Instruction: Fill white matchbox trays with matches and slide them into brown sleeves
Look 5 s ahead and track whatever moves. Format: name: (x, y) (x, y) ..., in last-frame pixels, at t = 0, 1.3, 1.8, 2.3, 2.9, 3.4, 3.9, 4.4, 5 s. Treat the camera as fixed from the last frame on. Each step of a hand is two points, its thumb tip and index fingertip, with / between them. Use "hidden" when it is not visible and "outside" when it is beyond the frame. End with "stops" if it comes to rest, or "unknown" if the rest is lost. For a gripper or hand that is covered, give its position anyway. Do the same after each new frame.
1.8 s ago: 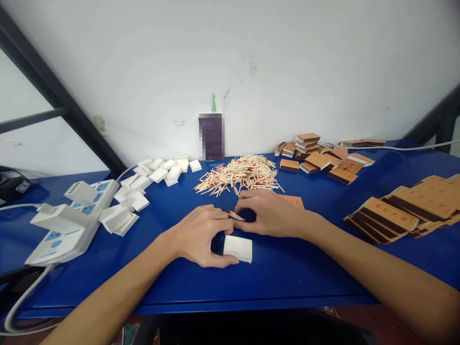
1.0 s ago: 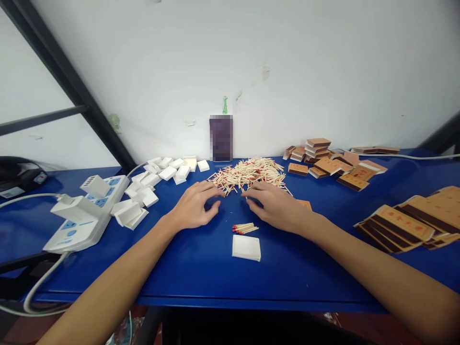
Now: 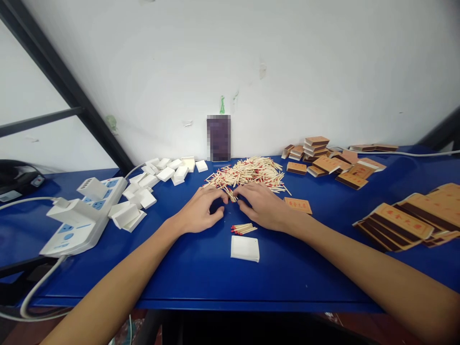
left hand: (222, 208)/(228, 206) (226, 209)/(230, 210) (224, 207)/(227, 210) (223, 205)/(225, 207) (218, 203)/(220, 204) (215, 215)/(214, 218) (234, 214)/(233, 218) (222, 202)/(226, 201) (224, 206)/(233, 200)
right hand: (239, 201)/(232, 200) (245, 205)/(236, 209) (245, 211)/(237, 216) (245, 207)/(239, 210) (246, 204)/(240, 208) (246, 201)/(240, 204) (252, 199)/(248, 197) (248, 203)/(242, 205) (253, 206)/(248, 208)

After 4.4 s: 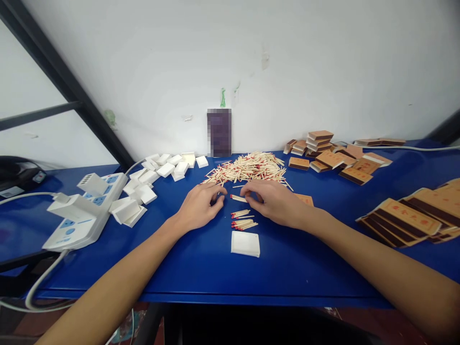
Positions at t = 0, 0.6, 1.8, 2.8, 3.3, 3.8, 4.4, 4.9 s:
left hand: (222, 197)/(227, 196) (224, 201)/(233, 195) (217, 198)/(222, 200) (216, 200)/(218, 201) (229, 202)/(231, 204) (236, 199)/(236, 194) (239, 210)/(242, 212) (214, 191)/(223, 184)
right hand: (248, 198)/(242, 201) (253, 202)/(249, 204) (263, 201)/(257, 205) (251, 195)/(251, 199) (244, 194)/(244, 195) (244, 192)/(245, 196) (253, 191)/(256, 199) (248, 191)/(248, 193)

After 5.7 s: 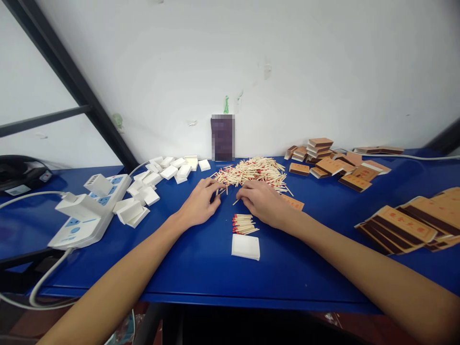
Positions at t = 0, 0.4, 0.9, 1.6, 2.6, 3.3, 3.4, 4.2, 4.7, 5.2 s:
left hand: (219, 196)/(228, 188) (218, 196)/(226, 195) (222, 201)/(229, 203) (226, 203)/(232, 200) (222, 199)/(225, 195) (220, 195)/(226, 194) (217, 193)/(221, 193) (218, 201)/(219, 203) (224, 204)/(234, 202) (225, 208)/(238, 201)
right hand: (244, 197)/(239, 201) (235, 191)/(227, 191) (242, 199)/(232, 203) (240, 200)/(237, 202) (249, 199)/(241, 200) (239, 199)/(235, 203) (242, 201)/(235, 205) (256, 193)/(255, 192) (255, 189)/(253, 188) (253, 191)/(254, 193)

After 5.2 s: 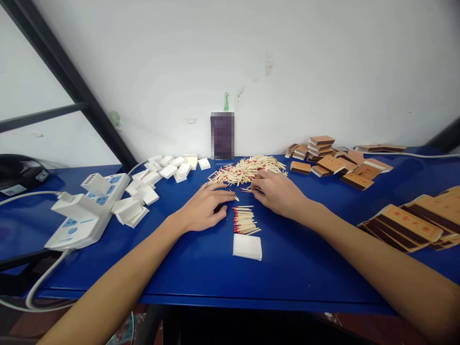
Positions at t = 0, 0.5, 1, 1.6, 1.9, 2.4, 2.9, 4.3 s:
left hand: (226, 208)/(238, 201) (236, 213)/(249, 199) (234, 210)/(239, 204) (232, 205)/(238, 196) (229, 199)/(235, 189) (232, 206)/(239, 194) (236, 211)/(244, 201) (227, 203)/(236, 193)
right hand: (254, 189)/(254, 192) (246, 192)/(248, 195) (253, 193)/(249, 196) (253, 194)/(254, 198) (248, 188)/(244, 190) (258, 189)/(256, 189) (255, 182)/(253, 183) (250, 186)/(246, 189)

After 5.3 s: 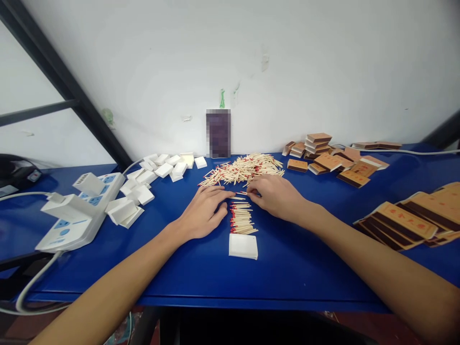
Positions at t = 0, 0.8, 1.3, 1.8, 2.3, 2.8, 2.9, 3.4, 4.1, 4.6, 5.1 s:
left hand: (225, 203)/(237, 195) (220, 202)/(231, 196) (225, 206)/(237, 193) (225, 206)/(238, 195) (224, 204)/(235, 194) (225, 205)/(235, 181) (225, 204)/(235, 182) (228, 206)/(239, 190) (227, 201)/(236, 185) (228, 206)/(237, 190) (242, 260)/(236, 246)
right hand: (250, 192)/(250, 197) (249, 190)/(248, 194) (252, 185)/(249, 187) (249, 177)/(248, 180) (243, 178)/(244, 182) (243, 191)/(240, 194) (245, 192)/(241, 196) (250, 188)/(243, 192) (244, 183)/(245, 187) (235, 197)/(235, 197) (245, 232)/(230, 208)

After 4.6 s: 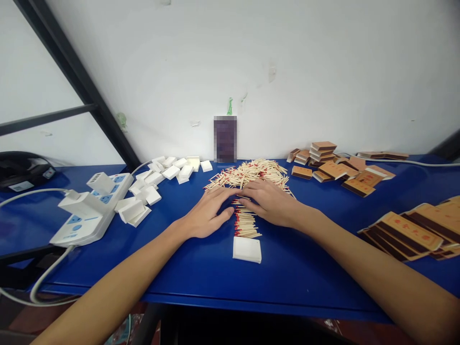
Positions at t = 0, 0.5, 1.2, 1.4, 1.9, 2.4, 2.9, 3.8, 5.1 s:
white matchbox tray: (247, 249) (248, 253) (228, 202) (229, 202) (240, 211) (238, 212) (234, 211) (235, 213) (233, 208)
bunch of red-tipped matches: (246, 222) (247, 221) (245, 220) (246, 217) (244, 214) (241, 217) (238, 212) (240, 213) (236, 207)
left hand: (234, 209)/(243, 194) (246, 263)/(241, 249) (227, 208)/(227, 195) (227, 208)/(229, 196) (242, 220)/(242, 198) (239, 219)/(240, 206) (236, 218)/(239, 202) (240, 214)/(243, 188) (238, 218)/(235, 208)
right hand: (240, 201)/(240, 201) (251, 235)/(235, 211) (249, 223)/(239, 221) (247, 216)/(239, 215) (242, 213)/(233, 207) (242, 228)/(251, 221) (245, 223)/(252, 227) (241, 203)/(244, 206) (248, 221)/(254, 221)

